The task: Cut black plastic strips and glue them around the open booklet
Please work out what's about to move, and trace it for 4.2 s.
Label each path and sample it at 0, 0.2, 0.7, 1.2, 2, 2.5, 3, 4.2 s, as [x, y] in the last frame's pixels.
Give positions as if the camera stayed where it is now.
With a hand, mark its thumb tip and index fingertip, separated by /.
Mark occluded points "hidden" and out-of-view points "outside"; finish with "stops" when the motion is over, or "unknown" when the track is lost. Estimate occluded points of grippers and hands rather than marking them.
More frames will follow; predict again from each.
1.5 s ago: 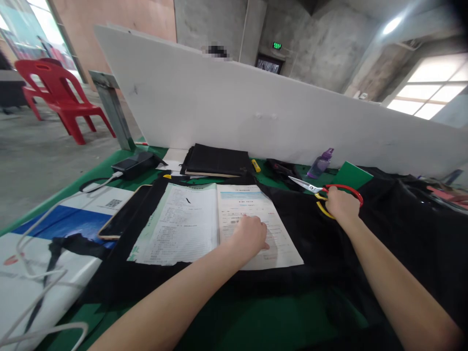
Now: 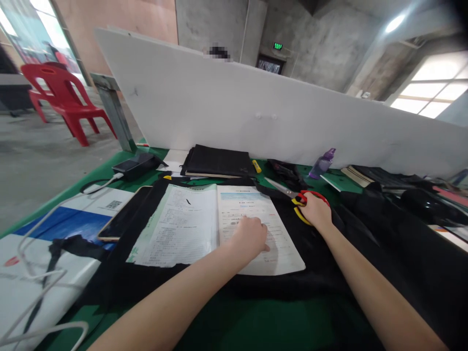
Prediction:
red and yellow handled scissors: [298, 198] [305, 187] [298, 190] [300, 189] [301, 185] [290, 187] [293, 192] [289, 193]
left hand: [264, 244]/[261, 231] [268, 247]/[260, 231] [270, 239]/[259, 227] [251, 191]/[251, 183] [251, 194]/[252, 184] [244, 192]/[252, 179] [244, 190]/[250, 180] [249, 195]/[258, 188]
right hand: [299, 203]/[301, 199] [305, 192]/[310, 191] [299, 191]/[303, 189] [299, 191]/[302, 188] [295, 188]/[299, 185] [281, 197]/[293, 187] [294, 197]/[301, 188] [291, 197]/[295, 188]

